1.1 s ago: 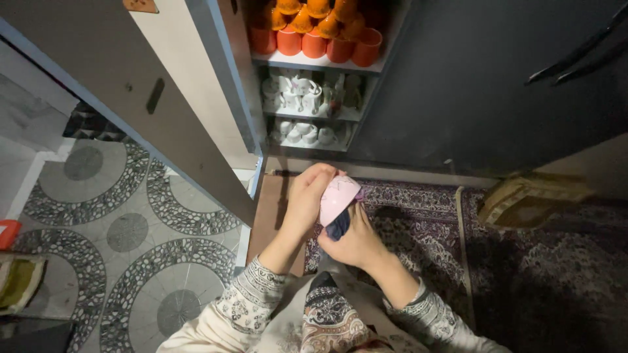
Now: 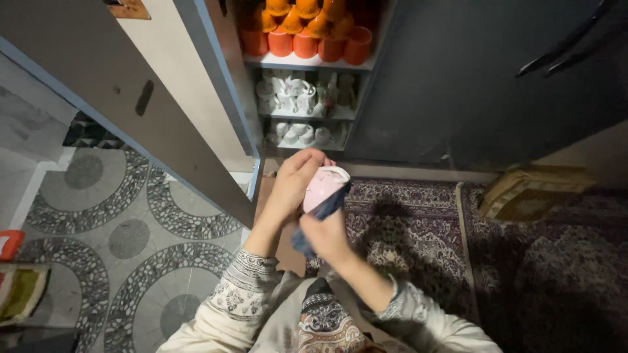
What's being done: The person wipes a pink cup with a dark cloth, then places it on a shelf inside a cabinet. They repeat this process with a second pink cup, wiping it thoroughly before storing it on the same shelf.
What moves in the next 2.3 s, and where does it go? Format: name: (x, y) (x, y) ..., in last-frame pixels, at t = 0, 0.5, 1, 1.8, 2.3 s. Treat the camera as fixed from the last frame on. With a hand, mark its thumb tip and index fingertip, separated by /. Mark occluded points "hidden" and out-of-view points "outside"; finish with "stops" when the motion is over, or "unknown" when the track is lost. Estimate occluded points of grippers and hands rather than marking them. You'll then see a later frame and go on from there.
pink cup: (324, 188) (323, 190) (314, 187) (264, 176) (276, 180)
dark cloth: (320, 214) (320, 230) (314, 228) (266, 198) (277, 210)
left hand: (316, 155)/(325, 161) (320, 163)/(334, 168) (312, 160)/(324, 164) (254, 152)/(265, 154) (262, 148)/(272, 153)
right hand: (309, 207)/(321, 176) (315, 220)/(314, 195) (315, 213)/(304, 199) (273, 208)/(270, 179) (268, 212)/(261, 195)

